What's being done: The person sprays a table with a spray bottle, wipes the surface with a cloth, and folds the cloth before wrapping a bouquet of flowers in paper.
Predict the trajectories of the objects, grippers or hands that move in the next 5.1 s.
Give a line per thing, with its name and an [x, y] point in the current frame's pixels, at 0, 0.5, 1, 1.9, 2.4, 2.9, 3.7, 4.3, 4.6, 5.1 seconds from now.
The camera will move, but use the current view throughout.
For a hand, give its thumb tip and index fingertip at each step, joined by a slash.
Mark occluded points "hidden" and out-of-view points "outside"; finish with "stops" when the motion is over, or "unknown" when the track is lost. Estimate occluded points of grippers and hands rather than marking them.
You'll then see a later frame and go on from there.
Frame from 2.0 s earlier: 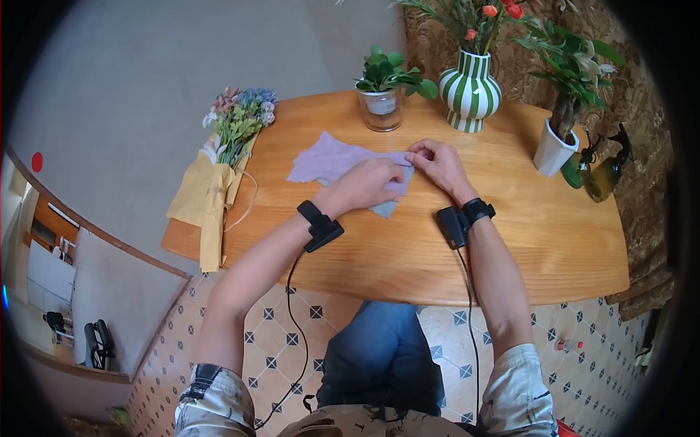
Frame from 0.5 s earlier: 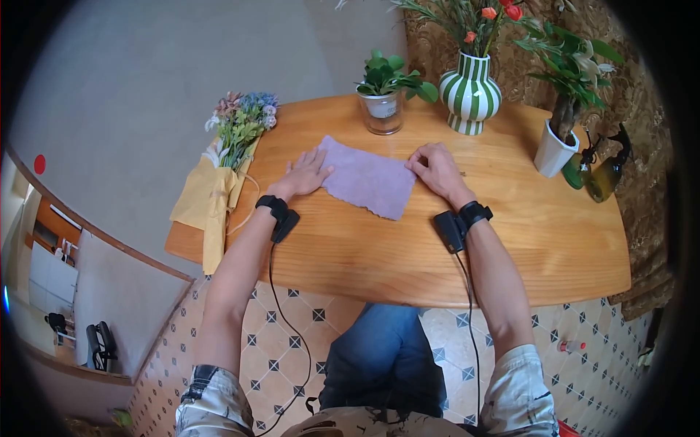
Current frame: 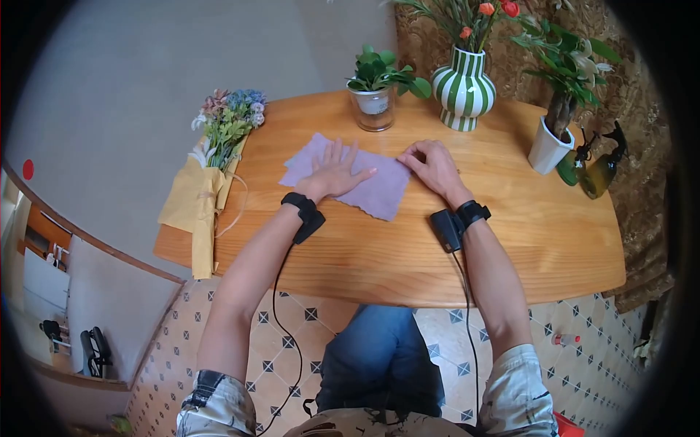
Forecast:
purple and gray cloth: [361, 181] [345, 174] [331, 168] [309, 170] [330, 172] [330, 170] [329, 169] [324, 167] [322, 160] [351, 150]
right hand: [402, 159]/[411, 158] [407, 153]/[415, 155] [411, 151]/[418, 152] [406, 152]/[413, 153] [396, 163]/[405, 155] [395, 164]/[402, 156] [386, 166]/[393, 156] [370, 192]/[371, 180] [382, 161]/[381, 159] [425, 120]/[422, 119]

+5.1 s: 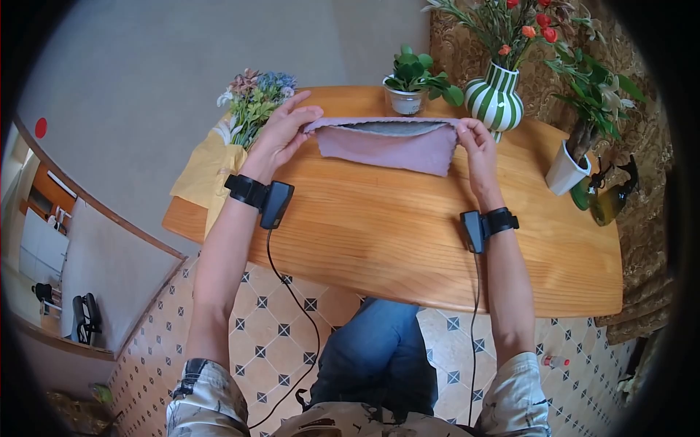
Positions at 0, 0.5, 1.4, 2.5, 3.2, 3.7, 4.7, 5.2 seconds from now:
purple and gray cloth: [385, 145] [384, 178] [387, 176] [388, 177] [395, 177] [396, 171] [395, 175] [400, 179]
left hand: [316, 112]/[309, 94] [315, 135]/[317, 138] [381, 190]/[369, 157] [427, 191]/[417, 157] [387, 161]/[360, 133] [402, 181]/[369, 145] [381, 146]/[366, 126] [398, 175]/[385, 144]
right hand: [459, 127]/[456, 126] [452, 152]/[449, 153] [423, 168]/[422, 162] [449, 142]/[445, 145] [451, 139]/[446, 143] [455, 142]/[451, 145] [454, 143]/[450, 148] [446, 148]/[445, 152]

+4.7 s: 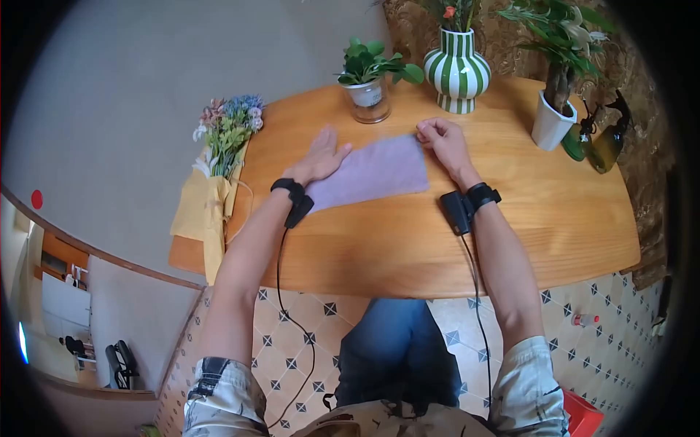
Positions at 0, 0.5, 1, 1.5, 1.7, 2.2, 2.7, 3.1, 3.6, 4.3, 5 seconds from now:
purple and gray cloth: [370, 170] [374, 174] [359, 175] [385, 165] [416, 151] [409, 151] [485, 153] [489, 155] [483, 153] [460, 151] [388, 164]
left hand: [349, 145]/[332, 128] [370, 171]/[354, 141] [325, 154]/[303, 138] [312, 151]/[304, 141] [301, 147]/[304, 144] [296, 149]/[301, 143] [297, 150]/[301, 145] [298, 151]/[302, 147] [297, 151]/[301, 148] [300, 151]/[303, 147] [380, 177]/[381, 147]
right hand: [420, 124]/[418, 130] [414, 131]/[416, 135] [383, 172]/[384, 149] [423, 151]/[425, 145] [450, 140]/[456, 133] [410, 156]/[407, 139] [502, 162]/[498, 147] [500, 160]/[500, 145] [500, 162]/[497, 143] [470, 160]/[464, 148] [414, 162]/[413, 145]

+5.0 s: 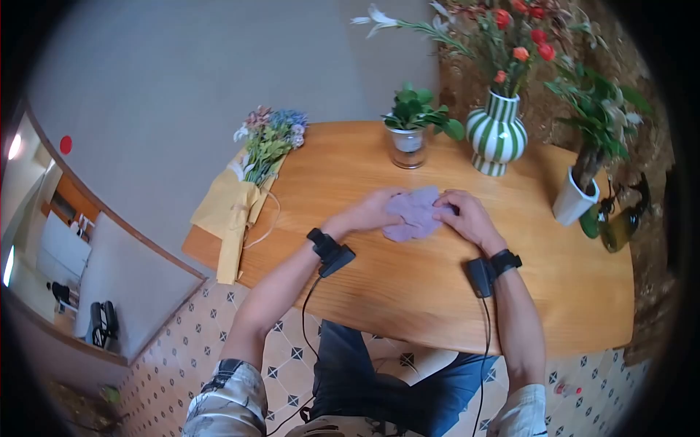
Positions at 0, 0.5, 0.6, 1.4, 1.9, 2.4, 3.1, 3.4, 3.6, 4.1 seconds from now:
purple and gray cloth: [413, 213] [439, 210] [442, 212] [427, 206] [427, 210] [427, 211] [426, 210] [424, 210] [424, 210] [380, 191]
left hand: [403, 223]/[410, 195] [389, 200]/[389, 188] [395, 203]/[396, 190] [383, 184]/[386, 184] [379, 187]/[380, 185] [379, 190]/[380, 186] [379, 192]/[381, 187] [379, 191]/[380, 187] [379, 190]/[380, 187] [330, 160]/[335, 158]
right hand: [437, 216]/[440, 200] [487, 186]/[487, 182] [490, 188]/[492, 184] [481, 189]/[481, 181] [474, 195]/[474, 190] [473, 196]/[472, 192] [470, 198]/[469, 194] [471, 197]/[470, 193] [471, 197]/[469, 194] [477, 191]/[475, 188]

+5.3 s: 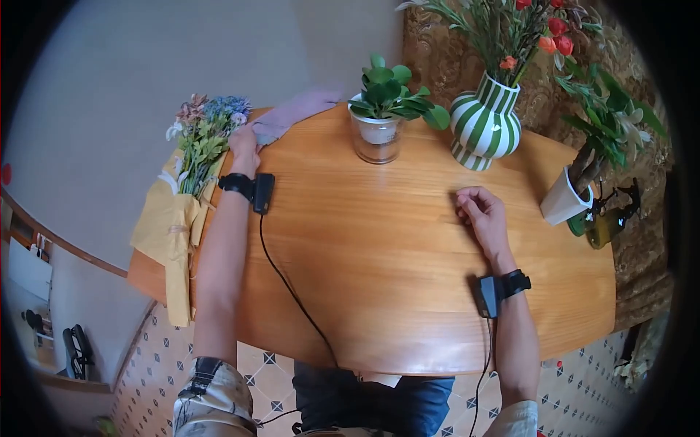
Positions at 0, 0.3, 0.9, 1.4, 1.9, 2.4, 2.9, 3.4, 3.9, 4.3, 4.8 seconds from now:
purple and gray cloth: [289, 114] [298, 145] [398, 211] [352, 200] [439, 234] [388, 224] [440, 215] [414, 242] [399, 228] [387, 228] [421, 216]
left hand: [256, 127]/[262, 118] [302, 160]/[308, 157] [376, 188]/[381, 182] [326, 190]/[324, 183] [451, 210]/[460, 200] [351, 190]/[352, 186] [360, 198]/[361, 194] [382, 228]/[389, 212] [364, 194]/[370, 194] [373, 210]/[369, 177] [373, 220]/[366, 190]
right hand: [462, 197]/[458, 195] [462, 197]/[458, 197] [464, 197]/[460, 195] [460, 196]/[456, 194] [462, 195]/[458, 187] [438, 223]/[439, 210] [476, 187]/[474, 167] [440, 234]/[429, 185] [429, 212]/[427, 190] [416, 235]/[418, 210] [467, 200]/[466, 195]

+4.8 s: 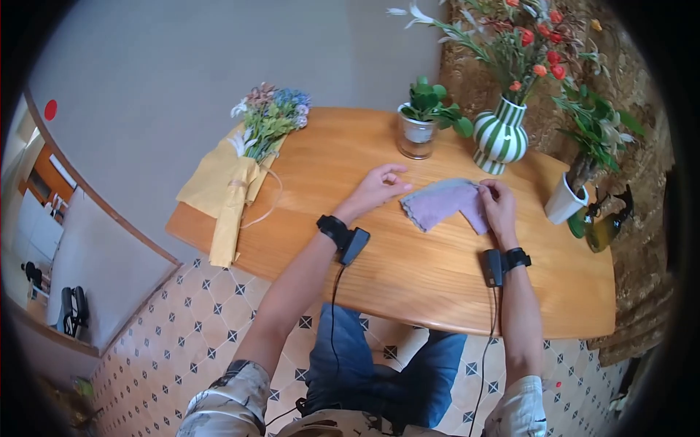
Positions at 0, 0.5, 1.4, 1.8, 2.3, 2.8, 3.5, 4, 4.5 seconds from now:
purple and gray cloth: [446, 202] [436, 203] [556, 251] [584, 269] stops
amber spray bottle with black trigger: [605, 228] [605, 228] [605, 228] [605, 228] [606, 227] [606, 228] [613, 238] [597, 191] [584, 199]
left hand: [412, 189]/[407, 170] [413, 205]/[415, 190] [410, 201]/[409, 192] stops
right hand: [483, 189]/[482, 187] [454, 212]/[459, 185] [570, 263]/[570, 254] [603, 270]/[601, 259] [617, 216]/[632, 224] [617, 209]/[618, 213] [641, 211]/[643, 199] [626, 146]/[620, 145] [604, 142]/[601, 141]

